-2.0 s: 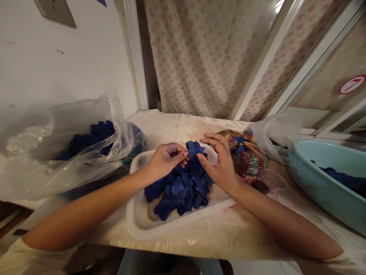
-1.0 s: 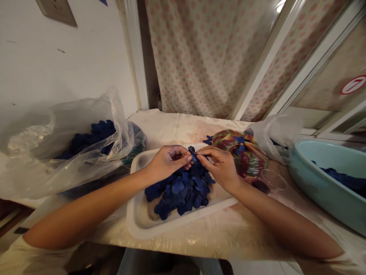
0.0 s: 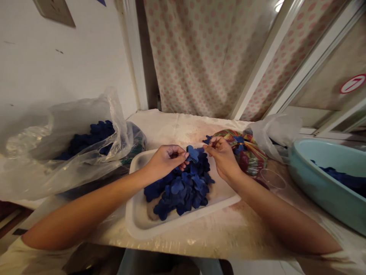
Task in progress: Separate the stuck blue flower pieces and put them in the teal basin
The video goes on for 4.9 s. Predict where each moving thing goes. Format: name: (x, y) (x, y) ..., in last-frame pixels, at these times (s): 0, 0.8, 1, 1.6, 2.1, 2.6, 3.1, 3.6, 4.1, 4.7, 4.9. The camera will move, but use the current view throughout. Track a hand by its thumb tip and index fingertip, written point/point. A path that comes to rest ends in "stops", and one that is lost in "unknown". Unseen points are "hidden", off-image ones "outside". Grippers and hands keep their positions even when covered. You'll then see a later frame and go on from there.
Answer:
blue fabric flower piece: hidden (201, 152) (210, 144) hidden hidden hidden hidden hidden hidden hidden hidden
blue fabric flower piece: hidden hidden hidden hidden hidden hidden hidden hidden hidden (210, 144) (202, 155)
left hand: (189, 154)/(186, 161) (191, 157)/(189, 162) (188, 153)/(186, 159) (191, 157)/(188, 163) (189, 154)/(186, 160) (193, 154)/(188, 158) (191, 156)/(190, 158) (195, 161)/(191, 161) (190, 157)/(190, 160) (189, 154)/(187, 157) (189, 152)/(186, 156)
right hand: (205, 144)/(213, 143) (204, 144)/(204, 152) (211, 140)/(215, 144) (193, 156)/(197, 162) (204, 146)/(208, 144) (192, 166)/(190, 152) (197, 157)/(192, 156) (196, 161)/(190, 160) (192, 164)/(194, 160) (212, 138)/(214, 144) (206, 145)/(210, 141)

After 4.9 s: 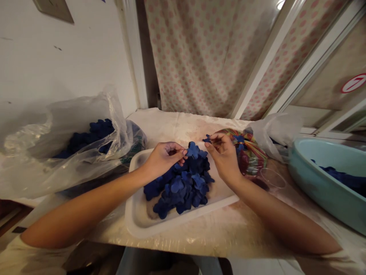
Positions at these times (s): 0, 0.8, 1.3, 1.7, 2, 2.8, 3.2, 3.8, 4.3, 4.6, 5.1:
right hand: (206, 143)/(211, 140) (191, 163)/(186, 152) (193, 159)/(187, 153) (192, 158)/(187, 152) (192, 160)/(188, 153) (192, 161)/(188, 154) (195, 156)/(189, 155) (193, 157)/(196, 158) (202, 147)/(205, 154) (202, 143)/(205, 149) (207, 141)/(213, 143)

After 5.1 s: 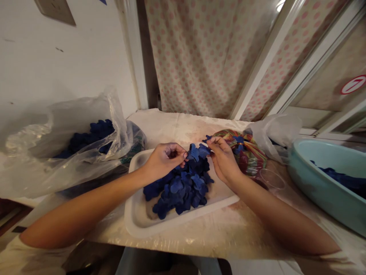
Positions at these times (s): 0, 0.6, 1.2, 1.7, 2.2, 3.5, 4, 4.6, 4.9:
right hand: (207, 142)/(212, 144) (207, 142)/(206, 144) (203, 146)/(206, 142) (198, 152)/(201, 155) (202, 146)/(205, 150) (207, 149)/(205, 149) (205, 146)/(208, 150) (196, 156)/(192, 151) (191, 161)/(189, 154)

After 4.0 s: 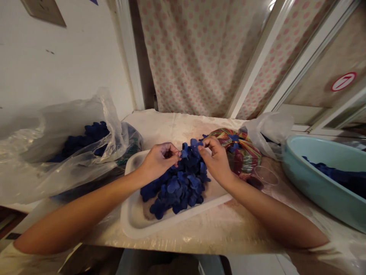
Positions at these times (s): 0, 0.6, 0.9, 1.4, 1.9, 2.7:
right hand: (199, 146)/(203, 150) (191, 156)/(187, 151) (186, 161)/(184, 154) (189, 156)/(184, 156) (190, 157)/(188, 159) (187, 159)/(190, 160)

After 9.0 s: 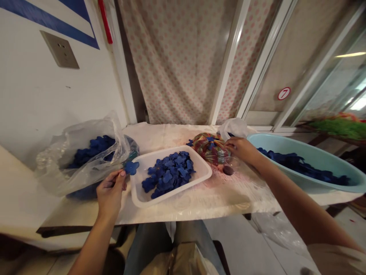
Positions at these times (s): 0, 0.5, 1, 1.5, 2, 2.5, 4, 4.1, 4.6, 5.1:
stack of blue fabric flowers: (131, 167) (172, 143) (170, 142) (169, 147) (169, 147) (170, 146) (172, 147) (170, 145) (168, 144) (172, 146)
left hand: (125, 171)/(124, 170) (168, 142)/(167, 146) (172, 142)/(171, 147) (171, 145)/(169, 151) (170, 145)/(169, 150) (171, 145)/(169, 151) (170, 147)/(166, 152) (168, 145)/(164, 151) (165, 142)/(162, 149) (173, 148)/(171, 153)
right hand: (225, 146)/(223, 147) (176, 147)/(174, 149) (175, 143)/(171, 150) (178, 142)/(168, 150) (178, 143)/(168, 151) (173, 146)/(171, 152) (173, 147)/(176, 150) (175, 146)/(177, 149) (175, 147)/(175, 146) (170, 150)/(175, 151)

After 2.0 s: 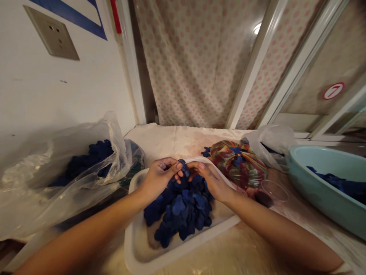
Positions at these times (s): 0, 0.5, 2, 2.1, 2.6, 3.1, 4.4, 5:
left hand: (186, 165)/(182, 171) (187, 165)/(183, 172) (184, 166)/(179, 173) (181, 162)/(176, 171) (178, 158)/(173, 166) (190, 170)/(186, 178) (186, 165)/(184, 170) (181, 160)/(176, 164)
right hand: (198, 163)/(181, 172) (190, 165)/(186, 173) (189, 166)/(193, 170) (191, 165)/(195, 170) (192, 166)/(192, 164) (185, 173)/(192, 174) (189, 169)/(196, 173) (192, 162)/(199, 173)

